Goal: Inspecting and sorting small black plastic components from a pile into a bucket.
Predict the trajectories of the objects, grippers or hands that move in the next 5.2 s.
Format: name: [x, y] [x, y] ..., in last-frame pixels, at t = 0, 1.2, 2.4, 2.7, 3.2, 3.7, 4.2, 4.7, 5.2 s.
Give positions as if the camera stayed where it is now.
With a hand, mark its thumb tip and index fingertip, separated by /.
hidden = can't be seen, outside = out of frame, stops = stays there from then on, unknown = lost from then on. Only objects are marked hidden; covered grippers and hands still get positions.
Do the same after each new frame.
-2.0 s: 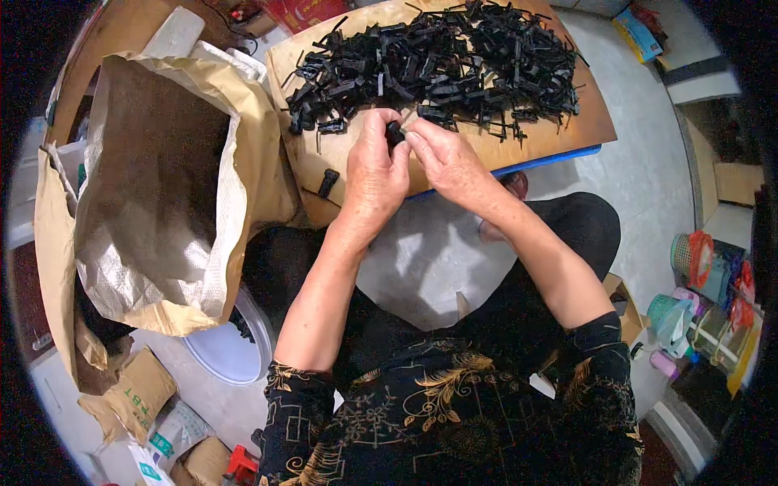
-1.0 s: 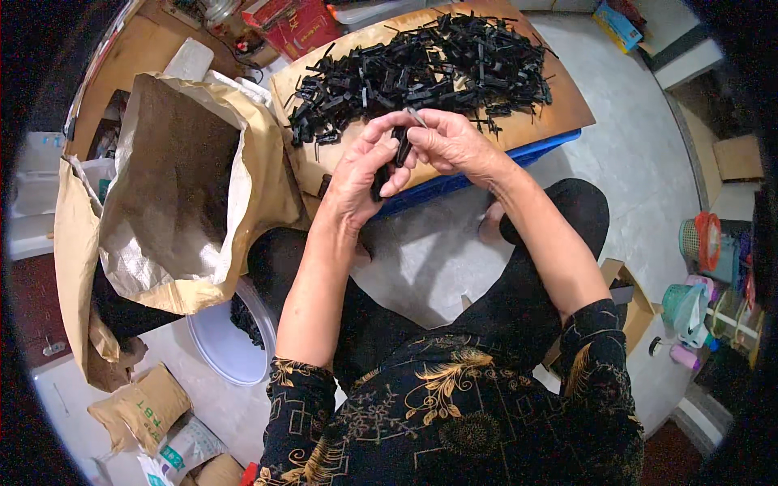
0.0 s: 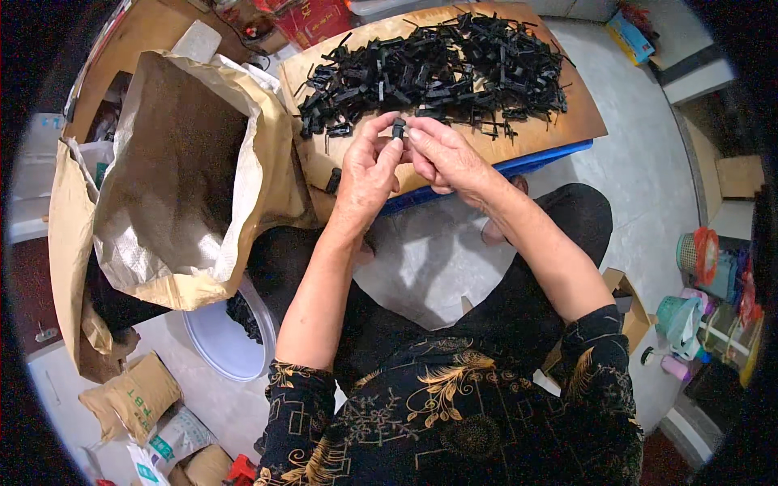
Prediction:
small metal blade: [406, 128] [368, 151] hidden hidden [421, 118] [417, 115] [405, 115] [449, 104] [459, 115]
black plastic component: [333, 181] [333, 181] [401, 120] [410, 114] [418, 119] [417, 117] [402, 117] [407, 121] [432, 145]
left hand: [399, 141]/[396, 120] [331, 219]/[326, 190] [386, 119]/[397, 114] [410, 114]/[408, 104] [422, 128]/[415, 109] [419, 125]/[416, 105] [402, 123]/[399, 100] [400, 117]/[402, 98] [438, 147]/[444, 119]
right hand: [414, 130]/[400, 130] [364, 167]/[362, 168] [419, 143]/[414, 134] [433, 140]/[429, 128] [428, 120]/[417, 113] [421, 113]/[411, 108] [407, 114]/[400, 107] [441, 115]/[432, 121] [449, 137]/[447, 140]

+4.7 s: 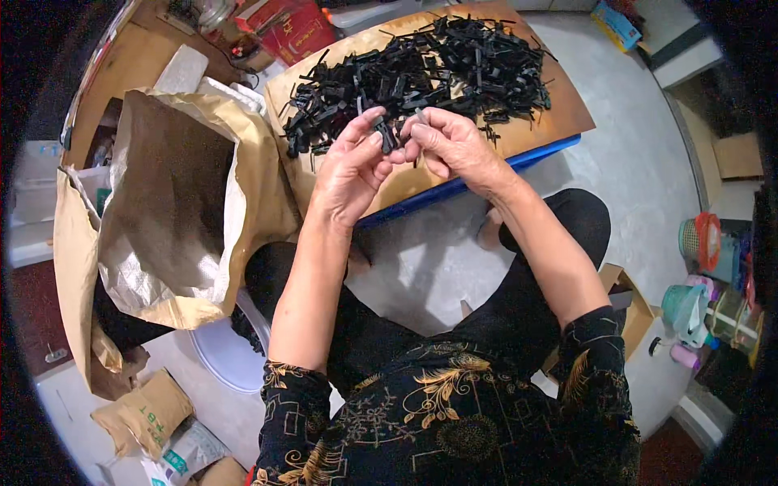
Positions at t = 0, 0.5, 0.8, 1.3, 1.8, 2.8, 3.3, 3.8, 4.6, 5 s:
small metal blade: [422, 117] [431, 127] [415, 136] [387, 142] [375, 140] [405, 102] [402, 124] [411, 139] [387, 137] [381, 132]
black plastic component: [387, 135] [415, 160] [400, 158] [375, 154] [363, 155] [364, 184] hidden hidden hidden hidden
black plastic component: hidden hidden hidden hidden hidden [390, 155] [387, 149] [393, 148] [384, 153] [372, 145]
left hand: [375, 134]/[377, 114] [412, 161]/[418, 132] [417, 174]/[413, 142] [392, 163]/[385, 145] [370, 163]/[360, 145] [366, 148]/[371, 148] [405, 160]/[382, 125] [411, 159]/[401, 133] [400, 162]/[390, 142] [384, 149]/[373, 131]
right hand: [413, 129]/[406, 135] [422, 151]/[422, 153] [401, 164]/[411, 161] [391, 155]/[392, 170] [375, 156]/[378, 160] [399, 100]/[402, 114] [392, 136]/[398, 147] [417, 138]/[418, 153] [396, 156]/[397, 155] [385, 144]/[384, 143]

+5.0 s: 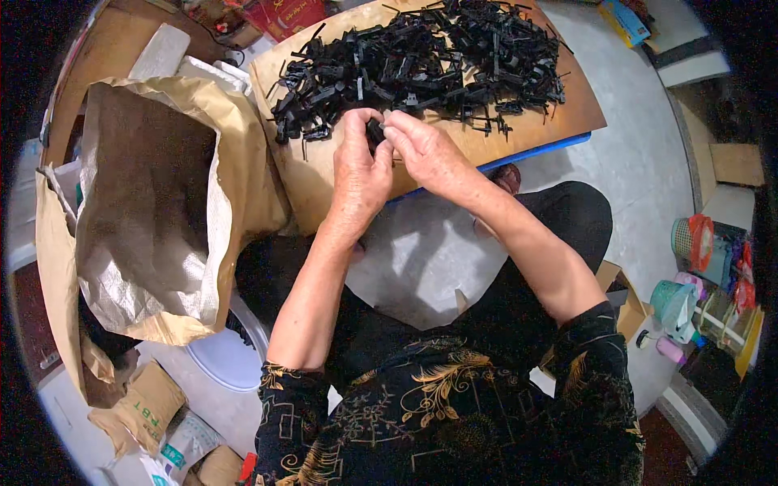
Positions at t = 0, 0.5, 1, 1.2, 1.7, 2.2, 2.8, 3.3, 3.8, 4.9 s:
small metal blade: [385, 119] [411, 108] [433, 115] [442, 118] [403, 135] [387, 135] [371, 137] hidden hidden [403, 140]
black plastic component: hidden [360, 170] [394, 203] [391, 205] hidden hidden hidden hidden hidden hidden
black plastic component: [374, 132] [370, 129] [418, 160] [421, 151] [390, 129] [381, 128] [365, 139] hidden hidden hidden
left hand: [388, 138]/[376, 118] [364, 121]/[366, 95] [422, 157]/[438, 126] [427, 158]/[433, 126] [394, 150]/[393, 117] [387, 148]/[383, 119] [369, 146]/[366, 119] [273, 331]/[263, 307] [279, 323]/[247, 296] [396, 149]/[377, 123]
right hand: [389, 133]/[388, 131] [401, 124]/[391, 126] [424, 145]/[401, 137] [425, 140]/[419, 136] [415, 127]/[396, 135] [393, 137]/[378, 126] [372, 137]/[362, 129] [395, 161]/[399, 144] [396, 152]/[400, 144] [414, 140]/[416, 146]

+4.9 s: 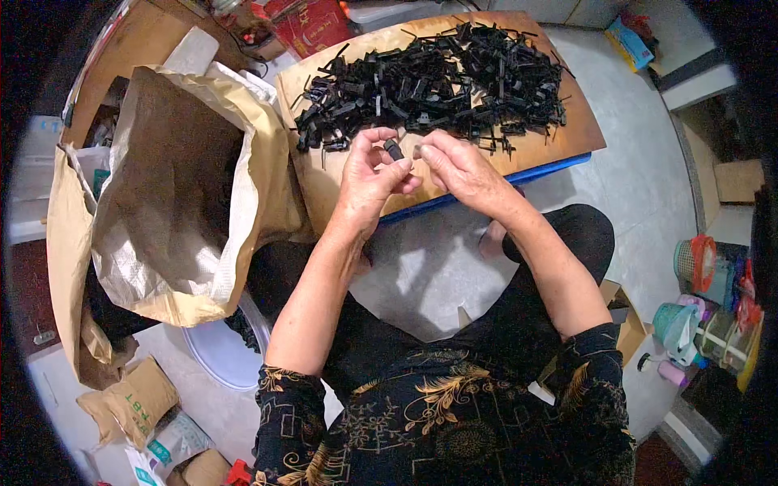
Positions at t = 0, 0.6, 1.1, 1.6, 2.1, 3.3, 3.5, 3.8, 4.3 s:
small metal blade: [417, 152] [409, 157] [394, 147] [410, 137] [438, 138] [402, 145] [399, 149] [398, 150] [391, 153]
black plastic component: [394, 151] [396, 156] [384, 156] [381, 144] [420, 166] [393, 148] [394, 145] [395, 144] [386, 150]
left hand: [410, 160]/[394, 136] [415, 164]/[399, 151] [397, 162]/[382, 149] [385, 145]/[378, 123] [418, 162]/[429, 138] [392, 160]/[393, 136] [393, 158]/[394, 133] [394, 157]/[395, 132] [385, 159]/[383, 134]
right hand: [427, 153]/[428, 159] [412, 160]/[417, 169] [399, 158]/[399, 160] [415, 142]/[410, 144] [432, 151]/[423, 152] [408, 145]/[395, 152] [404, 150]/[391, 148] [402, 150]/[391, 146] [390, 153]/[381, 149]

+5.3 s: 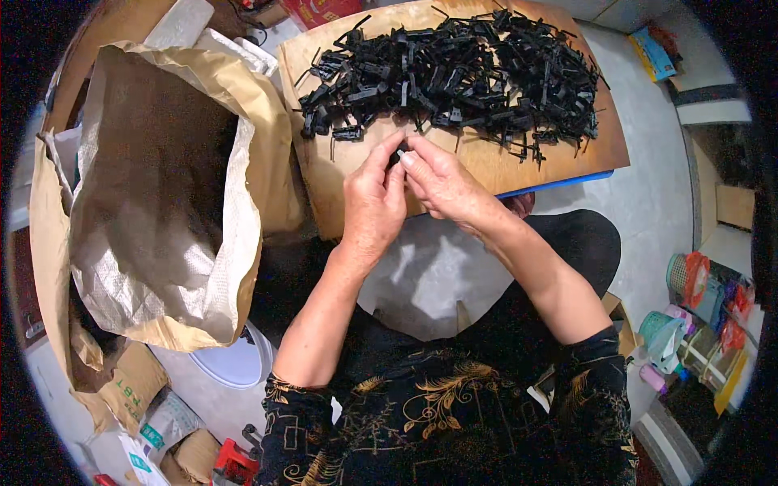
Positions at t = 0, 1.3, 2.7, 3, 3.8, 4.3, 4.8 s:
small metal blade: [402, 153] [457, 117] [444, 165] [434, 159] [463, 136] hidden hidden
black plastic component: [397, 152] hidden hidden hidden [403, 202] [434, 236] hidden
black plastic component: hidden [453, 131] [433, 164] [426, 162] [417, 148] [464, 191] [451, 170]
left hand: [399, 165]/[400, 135] [440, 161]/[429, 133] [455, 175]/[438, 161] [442, 172]/[428, 150] [417, 147]/[420, 119] [467, 189]/[481, 156] [454, 181]/[460, 147]
right hand: [406, 155]/[395, 149] [457, 122]/[455, 131] [451, 172]/[456, 182] [440, 166]/[441, 173] [456, 150]/[444, 149] [468, 173]/[456, 169] [456, 156]/[452, 162]

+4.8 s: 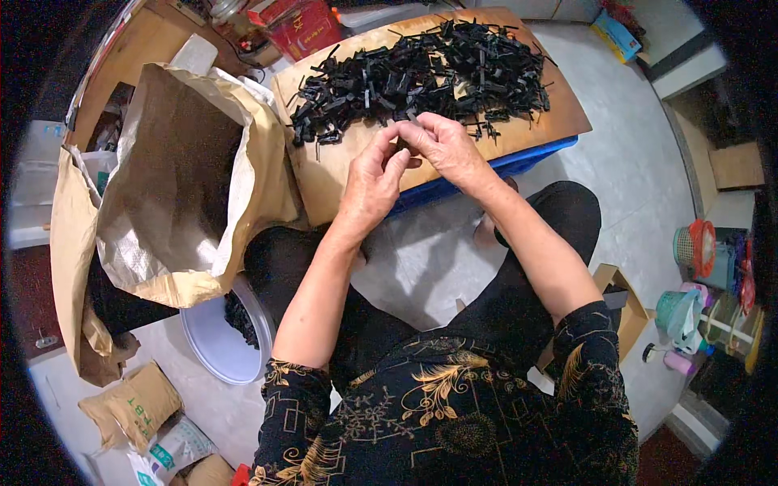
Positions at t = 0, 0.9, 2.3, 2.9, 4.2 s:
small metal blade: hidden [388, 138] [459, 90] [404, 101] hidden
black plastic component: [401, 145] [385, 134] [212, 319] hidden hidden
left hand: [405, 153]/[407, 127] [387, 145]/[385, 122] [219, 326]/[210, 313] [233, 325]/[220, 316] [358, 93]/[372, 92]
right hand: [400, 131]/[403, 140] [391, 138]/[381, 132] [457, 104]/[464, 100] [410, 120]/[411, 104] [402, 117]/[393, 106]

